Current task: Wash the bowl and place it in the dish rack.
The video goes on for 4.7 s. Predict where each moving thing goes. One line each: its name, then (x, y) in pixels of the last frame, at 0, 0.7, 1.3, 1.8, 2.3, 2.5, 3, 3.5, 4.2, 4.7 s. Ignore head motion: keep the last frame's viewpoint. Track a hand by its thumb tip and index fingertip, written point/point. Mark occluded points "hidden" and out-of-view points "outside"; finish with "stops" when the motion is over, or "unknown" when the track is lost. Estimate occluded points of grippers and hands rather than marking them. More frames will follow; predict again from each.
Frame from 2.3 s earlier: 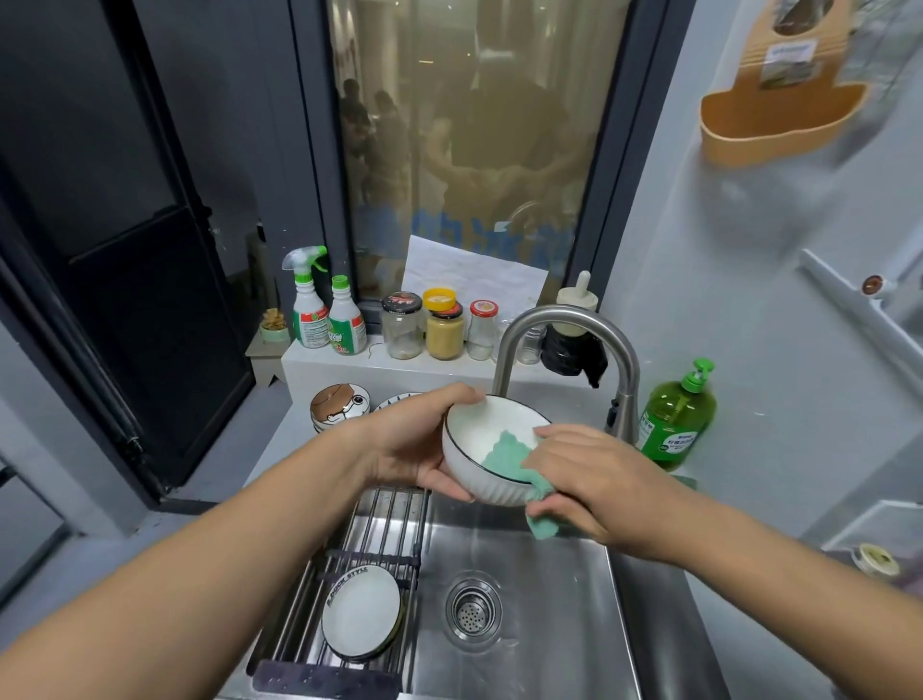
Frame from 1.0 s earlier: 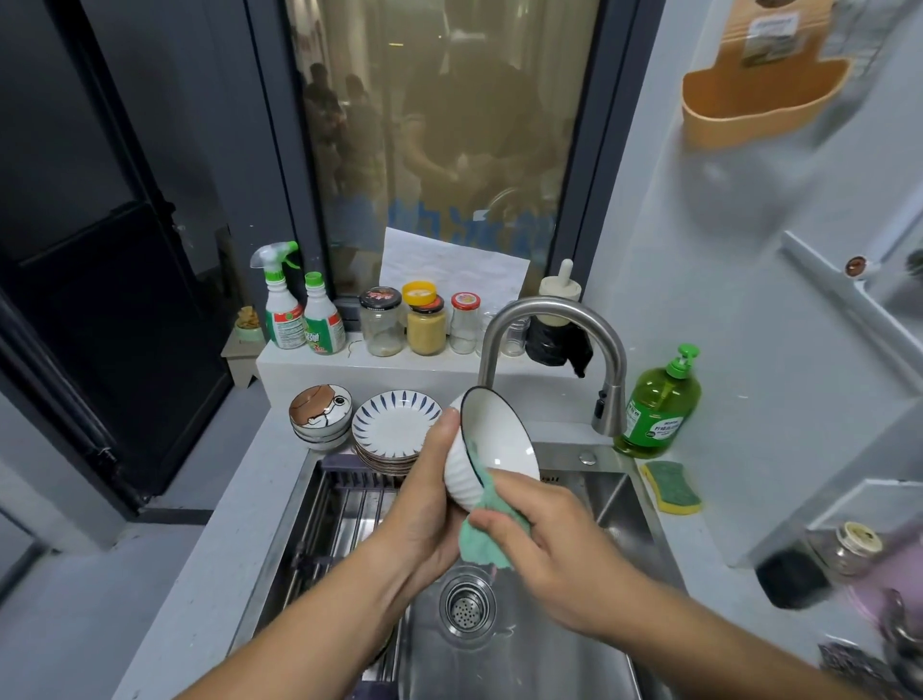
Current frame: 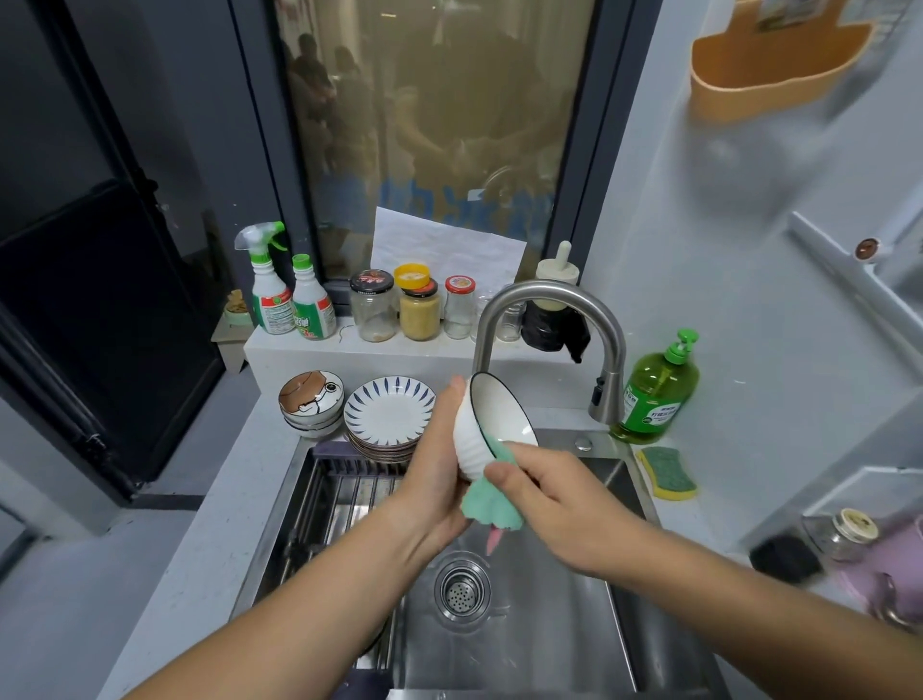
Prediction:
white ribbed bowl with dark rim: (492, 426) (487, 426) (481, 474) (502, 464) (495, 475) (508, 448) (502, 466) (496, 441) (519, 470) (499, 438)
green and pink dishcloth: (493, 494) (501, 495) (495, 497) (534, 534) (560, 518) (579, 466) (496, 418) (507, 394) (526, 416) (534, 406)
left hand: (468, 379)/(518, 410) (495, 393)/(522, 412) (476, 431)/(517, 453) (520, 458)/(514, 450) (459, 426)/(533, 456) (497, 485)/(505, 425) (521, 462)/(505, 414) (519, 449)/(495, 396) (516, 465)/(518, 432) (511, 448)/(515, 432)
right hand: (483, 463)/(485, 491) (481, 479)/(494, 496) (502, 555)/(486, 513) (522, 521)/(537, 522) (538, 495)/(521, 499) (570, 428)/(541, 439) (519, 409)/(494, 381) (534, 389)/(505, 362) (524, 427)/(506, 399) (533, 416)/(535, 381)

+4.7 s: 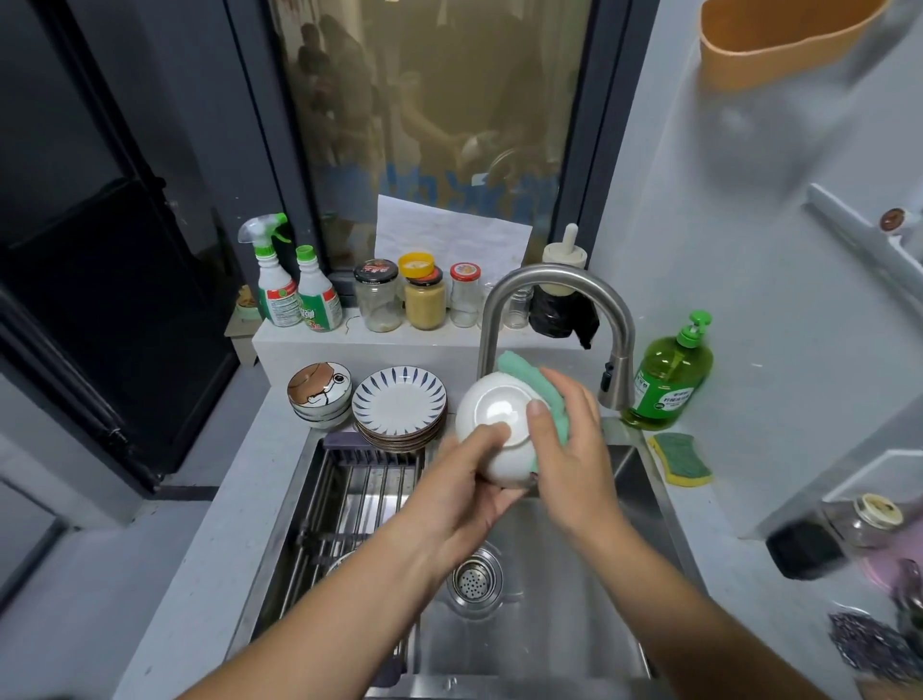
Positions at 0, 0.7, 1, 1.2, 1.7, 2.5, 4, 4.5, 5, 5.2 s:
white ribbed bowl with dark rim: (502, 426) (476, 431) (436, 427) (400, 416) (317, 385) (309, 374) (316, 380) stops
yellow duck bowl: (359, 628) (359, 628) (359, 628) (359, 628) (359, 628) hidden (294, 538) (303, 542) (297, 546) (286, 539)
green and pink dishcloth: (537, 393) (512, 429) (476, 456) (441, 433) (354, 396) (341, 362) (386, 549) (383, 561) (382, 566) (377, 559)
left hand: (514, 435)/(520, 420) (508, 437)/(487, 427) (454, 470)/(412, 419) (411, 436)/(384, 403) (309, 410)/(293, 359) (313, 401)/(290, 351) (341, 633)/(337, 571) (344, 650)/(333, 556) (342, 650)/(331, 551) (342, 641)/(322, 546)
right hand: (536, 402)/(538, 367) (518, 437)/(521, 395) (508, 398)/(458, 405) (456, 372)/(414, 388) (348, 361)/(338, 372) (350, 353)/(337, 365) (391, 539)/(375, 536) (393, 546)/(374, 547) (391, 548)/(371, 553) (388, 539)/(369, 546)

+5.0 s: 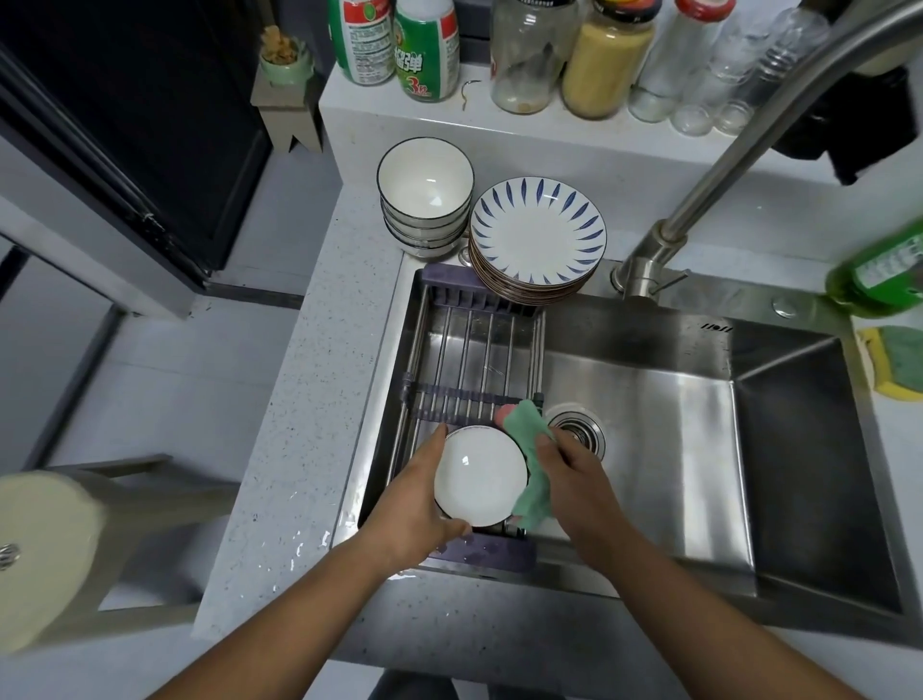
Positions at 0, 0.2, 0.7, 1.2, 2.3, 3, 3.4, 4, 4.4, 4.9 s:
yellow duck bowl: (480, 476) (476, 470) (491, 429) (631, 341) outside (915, 250) (922, 255) (888, 248) (856, 286) (856, 296)
green and pink dishcloth: (528, 458) (523, 449) (562, 412) (800, 358) outside outside outside outside outside outside
left hand: (468, 528)/(447, 419) (471, 524)/(438, 412) (477, 493)/(461, 384) (647, 322)/(666, 246) outside outside outside outside outside outside
right hand: (537, 436)/(515, 441) (534, 426)/(513, 433) (574, 379)/(551, 380) (822, 315)/(774, 319) outside outside outside outside outside outside

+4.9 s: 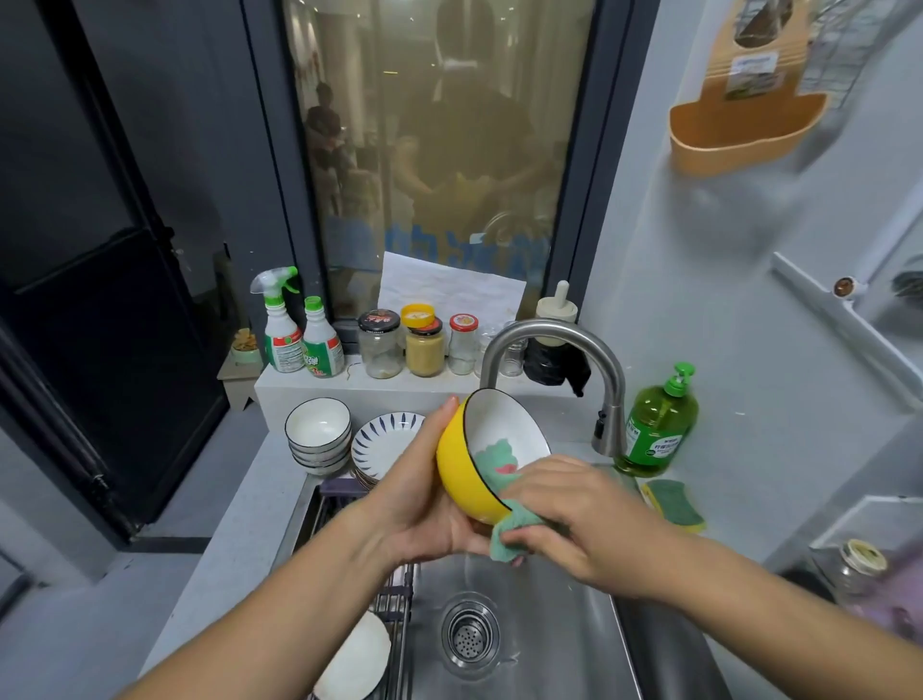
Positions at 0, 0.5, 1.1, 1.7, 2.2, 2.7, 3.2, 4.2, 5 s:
yellow duck bowl: (490, 455) (502, 437) (503, 461) (490, 465) (500, 466) (507, 437) (499, 445) (504, 453) (519, 481)
green and pink dishcloth: (503, 495) (507, 486) (514, 533) (513, 522) (521, 517) (519, 491) (522, 477) (575, 434) (518, 422)
left hand: (468, 394)/(535, 457) (478, 396)/(534, 449) (492, 423)/(537, 454) (461, 406)/(529, 456) (492, 443)/(543, 446) (515, 422)/(540, 433) (495, 418)/(532, 426) (510, 498)/(504, 416) (535, 488)/(517, 427)
right hand: (496, 521)/(516, 525) (494, 475)/(522, 501) (499, 522)/(523, 536) (502, 532)/(517, 527) (517, 525)/(534, 523) (514, 471)/(521, 502) (522, 513)/(511, 495) (568, 413)/(548, 392) (531, 422)/(500, 404)

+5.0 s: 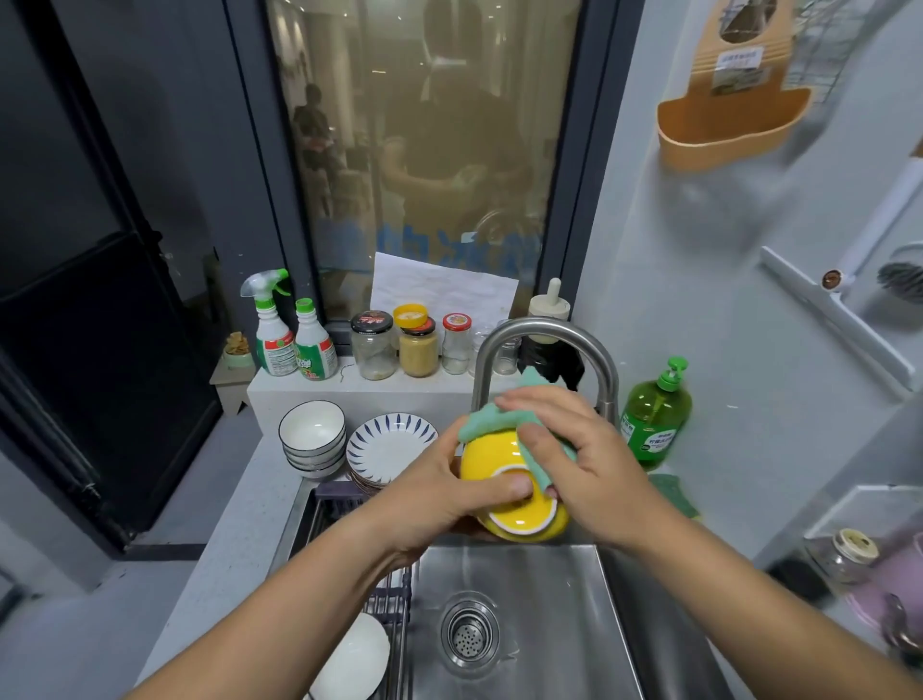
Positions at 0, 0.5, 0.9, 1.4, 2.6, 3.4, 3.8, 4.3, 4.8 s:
yellow duck bowl: (515, 481) (503, 438) (504, 428) (512, 483) (502, 460) (498, 476) (380, 467) (304, 411) (304, 415)
green and pink dishcloth: (512, 421) (537, 395) (550, 405) (516, 426) (530, 423) (550, 515) (425, 454) (356, 412) (337, 401)
left hand: (531, 487)/(512, 426) (505, 435)/(497, 421) (523, 446)/(522, 446) (508, 479)/(509, 449) (514, 457)/(513, 451) (499, 540)/(475, 436) (382, 475)/(359, 448) (301, 448)/(291, 388) (303, 442)/(293, 392)
right hand: (525, 421)/(494, 403) (546, 408)/(531, 368) (531, 432)/(542, 373) (521, 433)/(503, 405) (542, 441)/(531, 399) (543, 437)/(501, 454) (408, 440)/(397, 426) (353, 396)/(344, 400) (340, 397)/(326, 398)

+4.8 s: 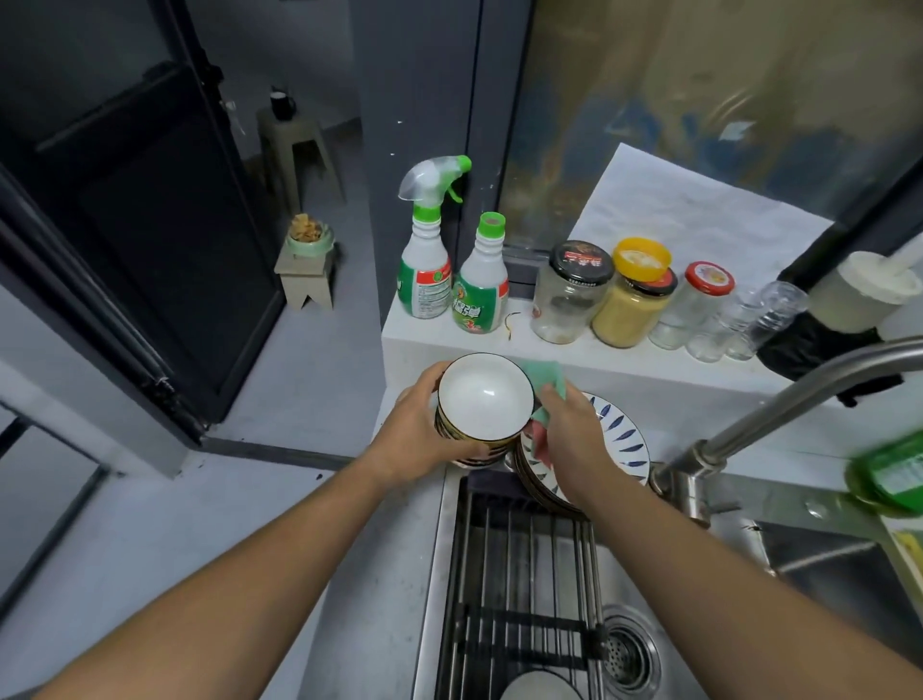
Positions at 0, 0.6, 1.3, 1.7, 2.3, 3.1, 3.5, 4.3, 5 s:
white bowl with dark rim: (541, 687) (541, 687) (541, 687) (541, 687) (541, 687) (557, 690) (731, 630) outside outside
green and pink dishcloth: (541, 393) (554, 407) (553, 405) (546, 403) (615, 631) (630, 672) (876, 648) outside outside
left hand: (493, 451)/(466, 363) (481, 447)/(462, 371) (482, 448)/(462, 372) (485, 450)/(458, 365) (542, 648)/(500, 603) (529, 652)/(552, 652) (760, 620)/(770, 586) outside outside
right hand: (545, 386)/(526, 386) (571, 390)/(557, 384) (569, 393)/(548, 384) (562, 393)/(544, 386) (632, 622)/(601, 625) (645, 664)/(619, 660) (905, 625)/(846, 626) outside outside

